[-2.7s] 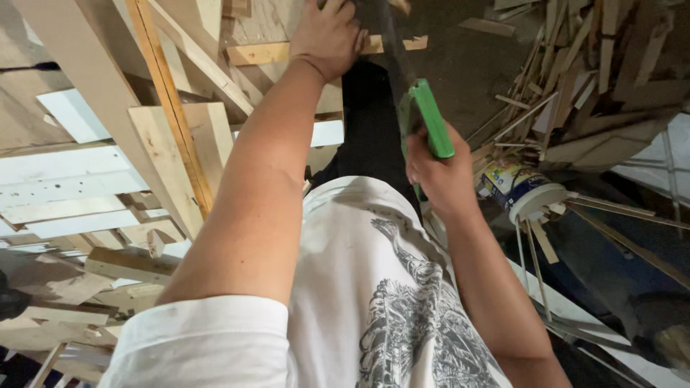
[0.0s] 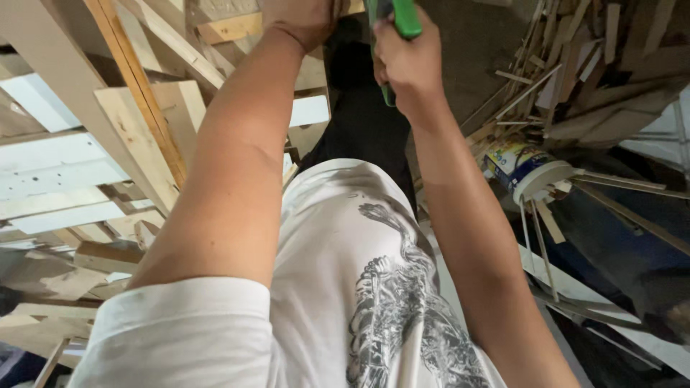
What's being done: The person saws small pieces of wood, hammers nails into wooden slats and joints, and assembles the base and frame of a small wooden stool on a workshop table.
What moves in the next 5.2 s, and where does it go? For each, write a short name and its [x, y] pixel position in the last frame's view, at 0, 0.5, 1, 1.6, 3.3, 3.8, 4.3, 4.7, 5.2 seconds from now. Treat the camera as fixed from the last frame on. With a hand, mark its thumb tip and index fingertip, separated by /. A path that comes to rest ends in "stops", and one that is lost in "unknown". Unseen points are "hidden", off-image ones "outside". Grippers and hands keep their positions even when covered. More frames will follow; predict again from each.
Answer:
hand saw with green handle: [392, 15] [385, 12] [382, 4] [384, 19] [390, 56] [392, 35] [397, 22] [397, 31] [405, 29]
short wooden slat: hidden hidden [298, 12] [303, 18] [275, 26] [290, 22] [307, 17] [314, 27] [315, 23]
right hand: [377, 38]/[385, 43] [371, 27]/[375, 35] [380, 41]/[388, 43] [390, 79]/[399, 80] [379, 103]/[390, 107] [384, 65]/[400, 56] [401, 72]/[414, 63] [404, 79]/[414, 76] [406, 73]/[419, 73]

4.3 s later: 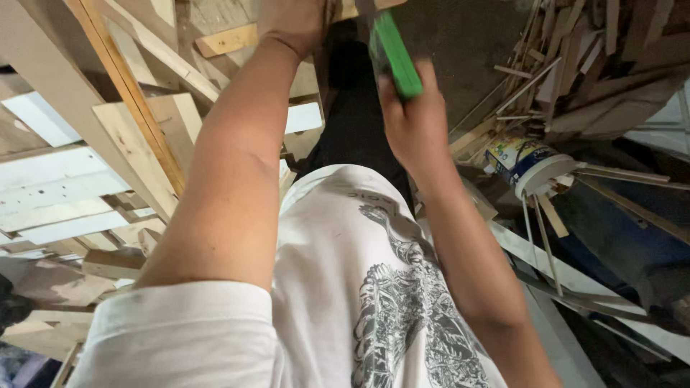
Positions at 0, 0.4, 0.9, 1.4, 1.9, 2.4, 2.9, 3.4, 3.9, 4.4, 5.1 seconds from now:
hand saw with green handle: [383, 34] [383, 42] [390, 41] [421, 37] [382, 8] [384, 28] [382, 24] [373, 4] [385, 37] [380, 14] [389, 29]
short wooden slat: [296, 24] [304, 33] [305, 29] [306, 25] [307, 21] [304, 17] [303, 28] [302, 17] [306, 22] [301, 25] [302, 11]
right hand: [388, 83]/[400, 75] [391, 90]/[401, 86] [392, 83]/[405, 84] [418, 64]/[430, 63] [381, 56]/[396, 49] [394, 75]/[408, 66] [391, 75]/[405, 72] [383, 66]/[395, 61] [402, 99]/[414, 92] [402, 83]/[412, 77] [403, 90]/[412, 82]

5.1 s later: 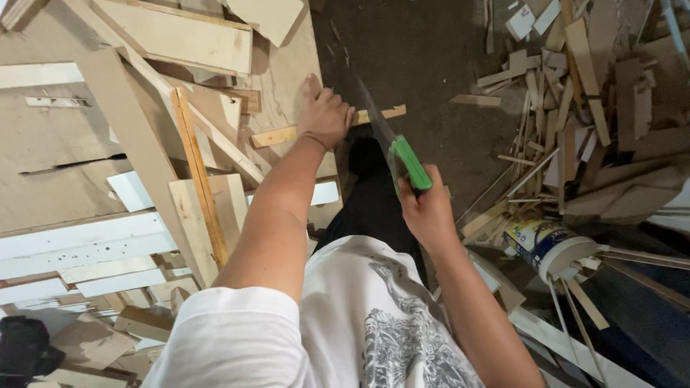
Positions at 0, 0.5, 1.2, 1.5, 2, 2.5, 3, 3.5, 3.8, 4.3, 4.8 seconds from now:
hand saw with green handle: [386, 136] [376, 117] [383, 130] [373, 122] [383, 131] [467, 158] [479, 182] [503, 17] outside [158, 108] [232, 158]
short wooden slat: [328, 125] [332, 134] [331, 126] [329, 128] [330, 126] [311, 121] [311, 131] [255, 120] [256, 232] [441, 302] [490, 336]
left hand: [351, 112]/[341, 116] [352, 114]/[341, 118] [353, 114]/[342, 116] [352, 112]/[340, 116] [353, 111]/[343, 113] [351, 101]/[339, 106] [354, 110]/[343, 117] [251, 107]/[253, 105] [252, 240]/[263, 222] [424, 312]/[424, 294] [472, 346]/[473, 327]
right hand: [399, 176]/[406, 171] [386, 161]/[396, 156] [396, 173]/[403, 167] [385, 166]/[393, 159] [390, 168]/[398, 161] [458, 204]/[461, 205] [492, 188]/[492, 186] [496, 35]/[499, 32] [372, 33]/[351, 3] [245, 157]/[216, 160] [402, 223]/[387, 224]

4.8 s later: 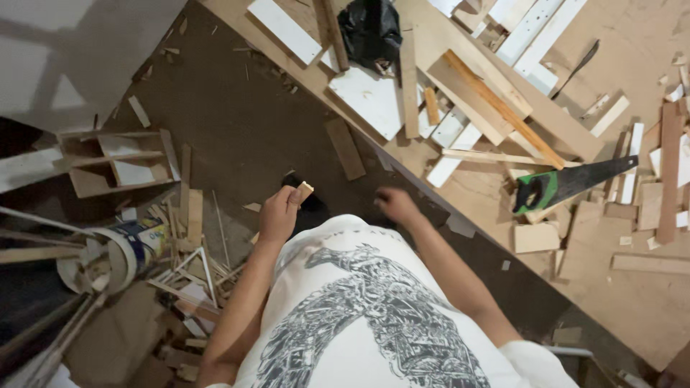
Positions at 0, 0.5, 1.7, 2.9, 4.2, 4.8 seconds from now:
short wooden slat: [286, 207] [190, 155] outside outside outside outside
small utility knife: hidden [394, 73] outside outside outside outside
left hand: [298, 190]/[296, 197] [210, 134]/[214, 142] outside outside outside outside
right hand: [376, 202]/[377, 190] [381, 93]/[393, 84] outside outside outside outside

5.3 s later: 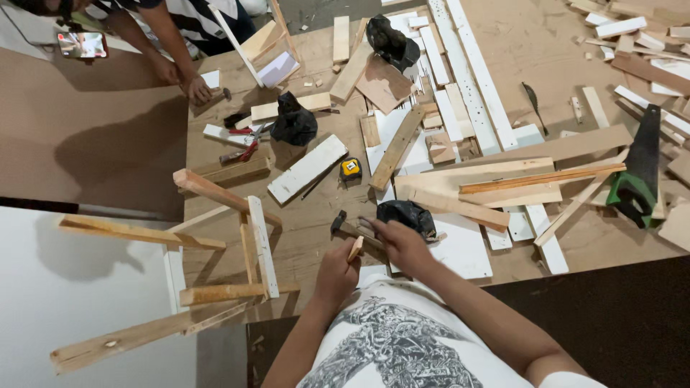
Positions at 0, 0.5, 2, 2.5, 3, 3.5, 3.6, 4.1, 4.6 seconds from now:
short wooden slat: [351, 253] [350, 249] [349, 246] [352, 252] [353, 262] [358, 247] [355, 242] [345, 229] [355, 209]
small utility knife: [370, 227] [358, 232] [375, 240] [396, 229] [406, 222] [400, 205] [387, 223] [399, 213] [369, 218]
left hand: [356, 255]/[358, 251] [355, 256]/[355, 253] [354, 245]/[355, 240] [358, 248]/[361, 236] [362, 254]/[369, 246] [367, 246]/[371, 237] [365, 241]/[368, 232] [358, 232]/[360, 227] [349, 192]/[349, 172]
right hand: [385, 244]/[368, 222] [392, 246]/[380, 227] [383, 234]/[374, 218] [396, 235]/[387, 216] [407, 237]/[398, 219] [403, 220]/[395, 205] [399, 221]/[391, 207] [403, 218]/[400, 201] [371, 231]/[371, 223]

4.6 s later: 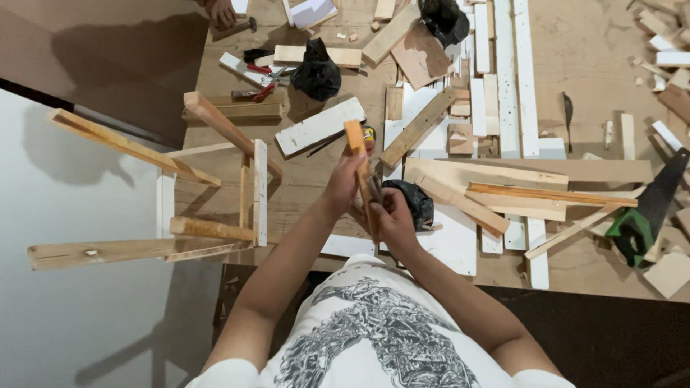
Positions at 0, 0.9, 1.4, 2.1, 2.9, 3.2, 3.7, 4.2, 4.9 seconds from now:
short wooden slat: [363, 178] [377, 191] [370, 199] [378, 196] [363, 201] [371, 210] [400, 213] [424, 219] [438, 232]
small utility knife: [375, 191] [374, 216] [424, 185] [381, 211] [383, 194] [393, 192] [447, 167] [414, 229] [485, 228]
left hand: [362, 158]/[366, 139] [356, 226]/[365, 212] [351, 229]/[360, 217] [353, 226]/[361, 212] [348, 238]/[355, 221] [359, 248]/[360, 229] [391, 256]/[393, 241] [414, 257]/[416, 243] [433, 282]/[430, 258]
right hand: [374, 204]/[376, 196] [407, 206]/[404, 201] [429, 179]/[428, 162] [405, 203]/[401, 195] [407, 189]/[401, 169] [400, 214]/[386, 201] [439, 191]/[431, 182] [445, 211]/[442, 211] [489, 241]/[492, 216]

